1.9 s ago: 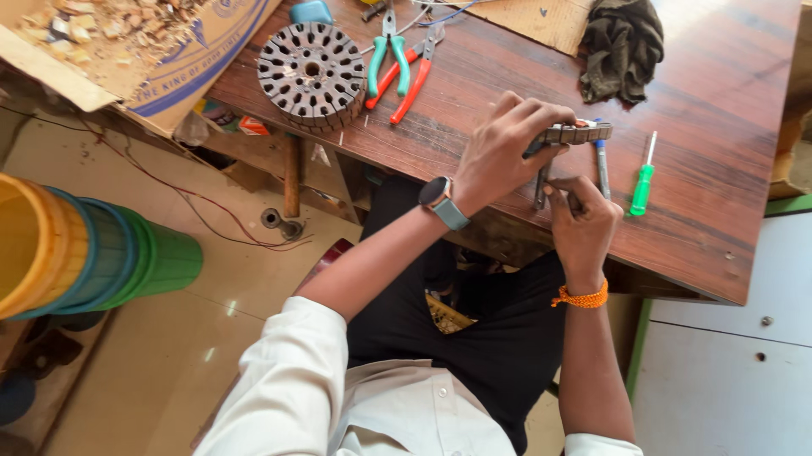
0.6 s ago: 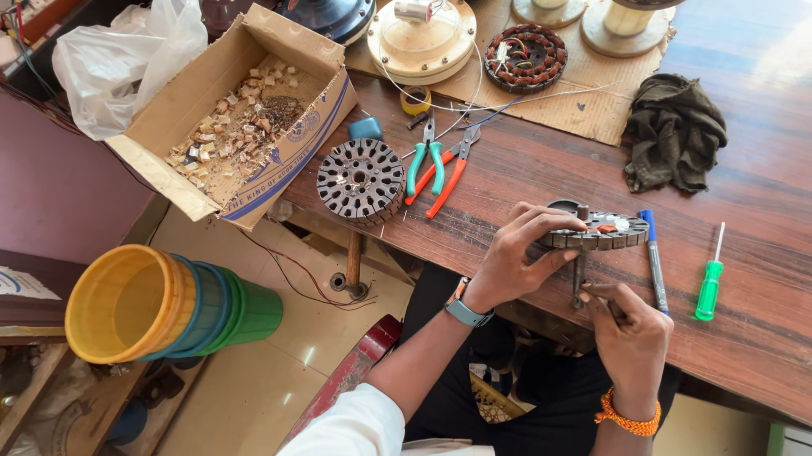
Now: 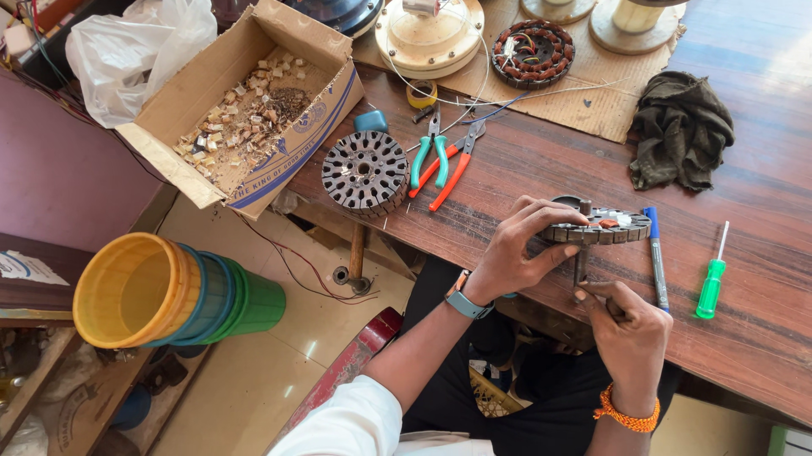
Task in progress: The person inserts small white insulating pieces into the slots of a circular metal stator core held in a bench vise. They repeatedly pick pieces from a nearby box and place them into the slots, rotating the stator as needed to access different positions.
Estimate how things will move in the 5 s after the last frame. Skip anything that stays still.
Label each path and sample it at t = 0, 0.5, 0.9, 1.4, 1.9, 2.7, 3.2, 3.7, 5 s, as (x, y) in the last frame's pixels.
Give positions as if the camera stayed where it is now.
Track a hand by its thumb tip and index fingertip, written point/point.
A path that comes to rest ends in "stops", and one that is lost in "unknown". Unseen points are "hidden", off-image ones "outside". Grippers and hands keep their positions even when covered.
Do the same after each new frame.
slotted metal stator core with shaft and copper coil: (593, 228) (594, 227) (594, 228) (595, 227) (594, 227) (593, 225) (592, 226) (593, 230) (609, 235)
left hand: (578, 253)/(579, 219) (579, 251)/(581, 219) (581, 250)/(582, 219) (580, 249)/(581, 215) (581, 251)/(582, 219) (576, 247)/(578, 216) (574, 249)/(576, 217) (579, 248)/(585, 218) (606, 245)/(602, 222)
right hand: (583, 293)/(589, 288) (581, 293)/(587, 286) (584, 292)/(590, 284) (584, 292)/(589, 280) (583, 292)/(587, 279) (579, 290)/(585, 279) (577, 292)/(579, 281) (578, 296)/(581, 287) (671, 238)/(683, 238)

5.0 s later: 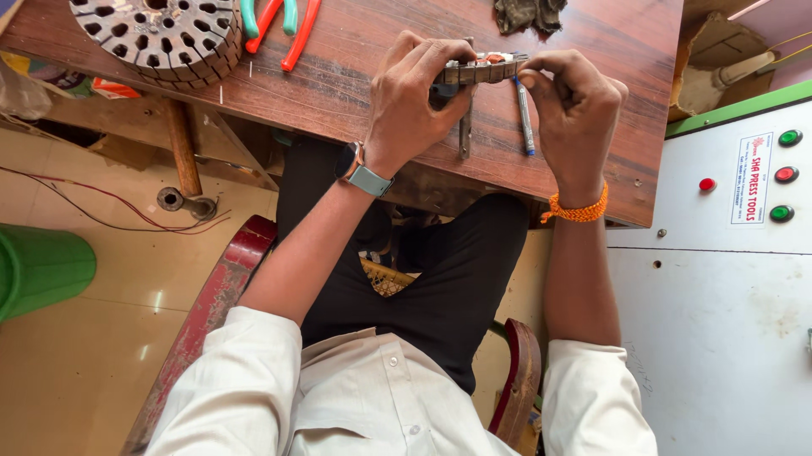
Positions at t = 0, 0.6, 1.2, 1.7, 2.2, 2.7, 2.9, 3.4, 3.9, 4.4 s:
left hand: (470, 84)/(469, 54) (473, 87)/(469, 56) (485, 45)/outside (480, 50)/(483, 12) (479, 96)/(487, 51) (472, 87)/(478, 51) (474, 88)/(473, 57) (472, 88)/(474, 54) (474, 63)/outside (477, 58)/(488, 6)
right hand: (525, 67)/(534, 66) (511, 12)/(515, 14) (493, 9)/(506, 7) (471, 101)/(477, 103) (478, 128)/(478, 124) (521, 127)/(523, 125) (527, 91)/(528, 92) (503, 36)/(501, 37) outside (475, 65)/(482, 71)

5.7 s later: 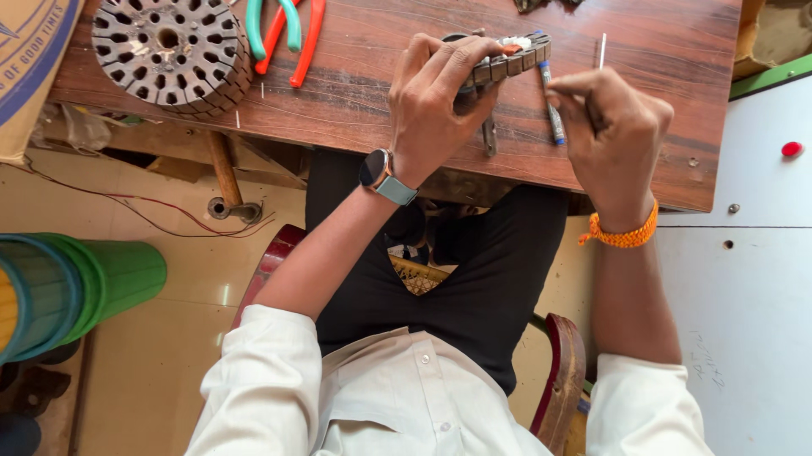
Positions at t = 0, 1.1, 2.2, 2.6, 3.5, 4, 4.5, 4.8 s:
slotted metal stator core with shaft and copper coil: (495, 66) (495, 65) (465, 81) (473, 89) (470, 76) (461, 76) (454, 73) (453, 69)
left hand: (495, 81)/(494, 43) (491, 44)/outside (455, 106)/(483, 59) (470, 104)/(492, 69) (460, 103)/(468, 61) (441, 103)/(447, 61) (407, 83)/(396, 55) (408, 71)/(398, 45)
right hand: (556, 84)/(561, 90) (512, 60)/(521, 64) (477, 129)/(478, 123) (481, 131)/(480, 126) (472, 135)/(474, 128) (468, 129)/(471, 119) (455, 131)/(461, 128) (458, 128)/(459, 120)

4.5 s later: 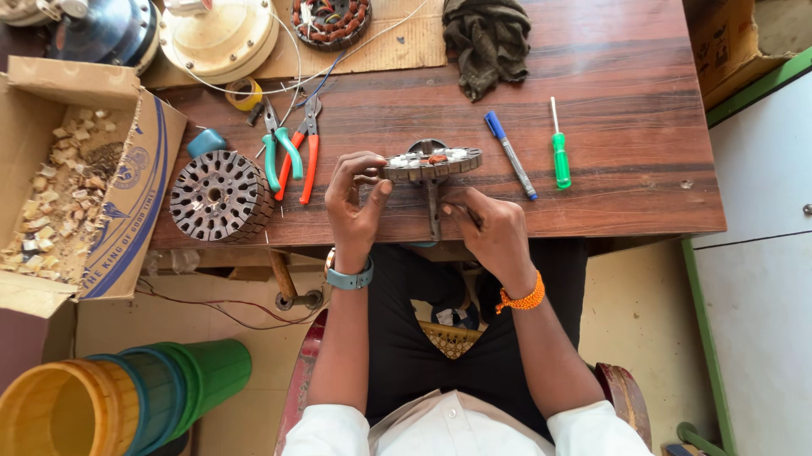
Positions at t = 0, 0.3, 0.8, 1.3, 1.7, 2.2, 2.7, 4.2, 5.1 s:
slotted metal stator core with shaft and copper coil: (430, 163) (428, 161) (439, 164) (434, 161) (433, 156) (437, 160) (442, 164) (451, 170) (451, 167)
left hand: (392, 182)/(381, 162) (390, 173)/(379, 155) (402, 164)/(396, 142) (414, 164)/(401, 138) (402, 169)/(396, 150) (412, 178)/(403, 155) (450, 183)/(442, 148) (462, 179)/(449, 154) (460, 191)/(448, 159)
right hand: (449, 206)/(454, 203) (447, 205)/(446, 198) (447, 201)/(447, 194) (461, 187)/(457, 179) (466, 190)/(466, 183) (471, 195)/(469, 186) (482, 191)/(483, 187) (484, 159)/(477, 162) (459, 117)/(453, 121)

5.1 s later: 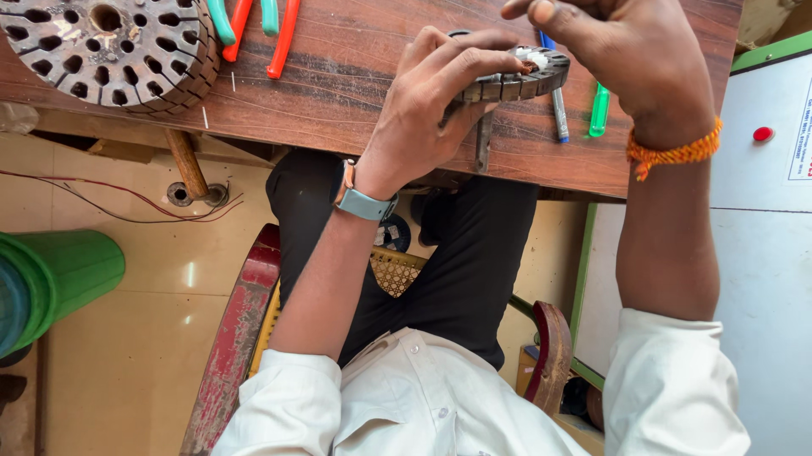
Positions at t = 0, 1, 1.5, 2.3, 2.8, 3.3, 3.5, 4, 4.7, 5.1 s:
left hand: (496, 110)/(512, 64) (508, 52)/(508, 10) (509, 60)/(507, 26) (491, 86)/(504, 48) (497, 90)/(499, 56) (501, 90)/(505, 55) (501, 89)/(506, 55) (503, 90)/(505, 56) (508, 90)/(509, 49) (512, 91)/(509, 47)
right hand: (543, 5)/(524, 8) (572, 66)/(567, 66) (517, 126)/(517, 123) (606, 109)/(614, 111) (585, 16)/(595, 6) (630, 13)/(658, 10) (650, 9)/(665, 34) (628, 45)/(626, 40) outside (633, 0)/(639, 16)

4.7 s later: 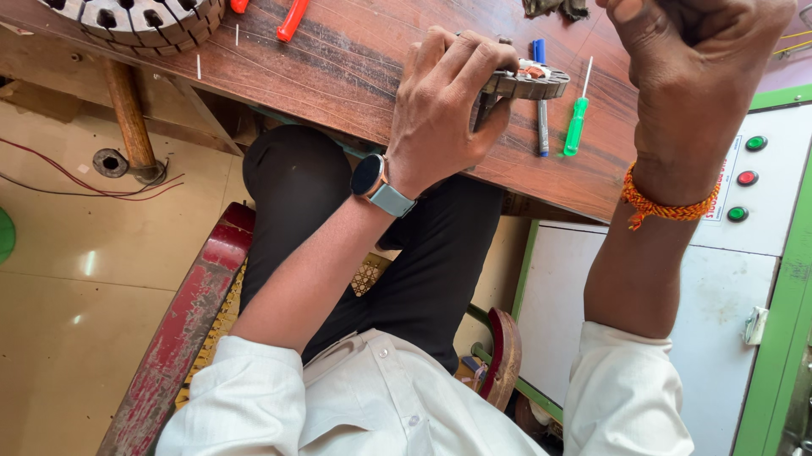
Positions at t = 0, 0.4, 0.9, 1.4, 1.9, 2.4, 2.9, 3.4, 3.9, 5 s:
left hand: (502, 98)/(513, 59) (505, 100)/(514, 56) (502, 104)/(507, 59) (512, 56)/outside (517, 57)/(525, 16) (505, 91)/(529, 55) (506, 95)/(513, 62) (508, 94)/(505, 46) (512, 56)/(514, 41) (504, 99)/(526, 65)
right hand: outside (635, 31)/(633, 47) unknown

